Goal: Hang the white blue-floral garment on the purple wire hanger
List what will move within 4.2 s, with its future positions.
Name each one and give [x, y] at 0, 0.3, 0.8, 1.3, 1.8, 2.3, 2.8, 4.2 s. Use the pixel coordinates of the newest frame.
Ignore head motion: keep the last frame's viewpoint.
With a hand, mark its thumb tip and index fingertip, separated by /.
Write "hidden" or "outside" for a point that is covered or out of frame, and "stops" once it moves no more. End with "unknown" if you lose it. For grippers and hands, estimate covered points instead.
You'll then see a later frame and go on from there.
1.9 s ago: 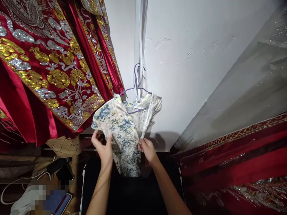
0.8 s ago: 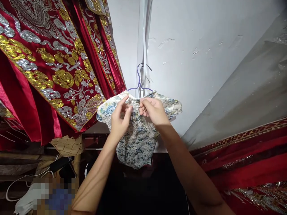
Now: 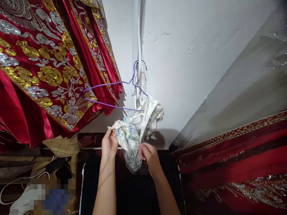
white blue-floral garment: [135, 131] [143, 157] [136, 138] [130, 132] [132, 135] [149, 128] [143, 129] [142, 133]
purple wire hanger: [126, 92] [126, 92] [126, 92] [126, 92] [142, 93] [140, 88] [124, 87] [142, 90]
left hand: [112, 125]/[116, 127] [148, 134]/[151, 134] [123, 141]/[118, 145] [110, 114]/[105, 118] [113, 102]/[116, 98] [111, 95]/[111, 94] [120, 86]/[121, 79] [126, 133]/[122, 129]
right hand: [139, 142]/[141, 153] [157, 133]/[142, 137] [146, 111]/[142, 104] [150, 112]/[152, 115] [157, 113]/[158, 100] [176, 96]/[172, 102] [142, 94]/[140, 97] [156, 112]/[152, 86]

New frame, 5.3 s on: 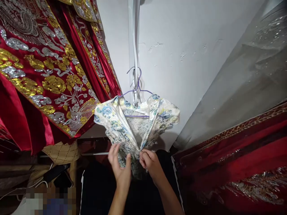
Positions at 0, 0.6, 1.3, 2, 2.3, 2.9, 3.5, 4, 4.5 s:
white blue-floral garment: [136, 131] [140, 128] [138, 130] [131, 128] [138, 128] [151, 141] [145, 162] [134, 143] [140, 136]
purple wire hanger: [136, 97] [136, 97] [136, 97] [136, 97] [136, 97] [136, 97] [136, 97] [136, 97] [150, 98]
left hand: [129, 153]/[120, 144] [142, 155]/[144, 158] [138, 108]/[141, 103] [117, 108]/[118, 105] [107, 134]/[109, 133] [133, 143]/[133, 143] [136, 161]/[136, 163] [113, 136]/[106, 143] [116, 110]/[114, 110]
right hand: [139, 152]/[143, 162] [145, 118]/[144, 123] [143, 109]/[140, 115] [139, 122]/[139, 128] [150, 143]/[147, 151] [150, 142]/[142, 147] [143, 147]/[142, 150] [151, 115]/[148, 117] [156, 123]/[151, 122]

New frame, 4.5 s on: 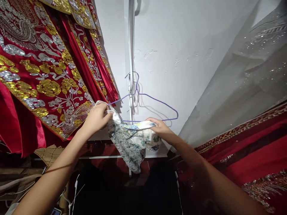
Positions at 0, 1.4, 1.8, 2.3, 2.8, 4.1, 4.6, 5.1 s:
white blue-floral garment: [133, 140] [140, 139] [144, 159] [95, 181] [119, 135] [119, 136] [129, 130] [128, 135]
purple wire hanger: [140, 104] [132, 97] [123, 106] [102, 133] [123, 90] [120, 99] stops
left hand: [111, 113]/[109, 114] [106, 99]/[105, 96] [115, 103]/[119, 100] [107, 110]/[103, 135] [87, 113]/[104, 112] [114, 153]/[105, 148] [131, 156]/[132, 159] [130, 133]/[129, 124]
right hand: [149, 127]/[145, 127] [158, 102]/[145, 109] [143, 140]/[133, 130] [140, 139]/[132, 112] [141, 107]/[143, 85] [130, 150]/[131, 161] [130, 133]/[129, 141] [132, 108]/[131, 115]

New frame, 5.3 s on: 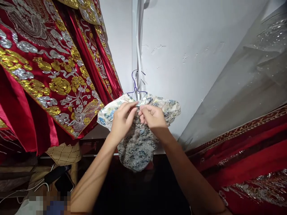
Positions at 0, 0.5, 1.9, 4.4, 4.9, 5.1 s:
white blue-floral garment: [138, 131] [135, 125] [138, 141] [143, 170] [139, 132] [136, 132]
purple wire hanger: [137, 92] [137, 92] [137, 92] [140, 131] [158, 91] [142, 93]
left hand: [137, 112]/[139, 106] [94, 121]/[98, 122] [112, 142]/[112, 146] [154, 125]/[164, 127] [114, 112]/[129, 114] unknown
right hand: [140, 107]/[139, 115] [144, 139]/[144, 148] [148, 115]/[149, 118] [137, 140]/[137, 119] [162, 111]/[175, 89] [153, 113]/[162, 90]

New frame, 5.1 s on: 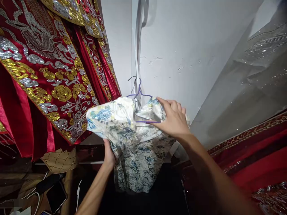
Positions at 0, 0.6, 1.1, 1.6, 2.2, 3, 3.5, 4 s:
white blue-floral garment: [134, 139] [129, 139] [133, 138] [129, 137] [139, 134] [133, 134] [135, 135] [138, 135]
right hand: [150, 120]/[159, 98] [140, 152]/[140, 164] [136, 167]/[134, 172] [141, 163]/[144, 174] [137, 163]/[137, 173] [143, 119]/[139, 124] [138, 122]/[137, 127] [139, 151]/[137, 160]

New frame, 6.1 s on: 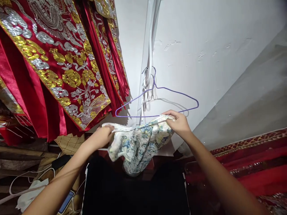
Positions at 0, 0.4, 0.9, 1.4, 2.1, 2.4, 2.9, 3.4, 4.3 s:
white blue-floral garment: [139, 142] [142, 137] [157, 133] [170, 137] [111, 175] [114, 150] [134, 125] [136, 133] [134, 133]
purple wire hanger: [156, 99] [158, 101] [153, 94] [163, 85] [121, 136] [126, 112] [138, 88] [144, 96] [144, 95]
right hand: [166, 120]/[162, 116] [163, 125]/[157, 119] [193, 108]/[192, 110] [203, 95]/[188, 103] [147, 140]/[146, 117] [157, 121]/[155, 103] [167, 97]/[166, 82] [162, 128]/[172, 110] [149, 151]/[152, 162]

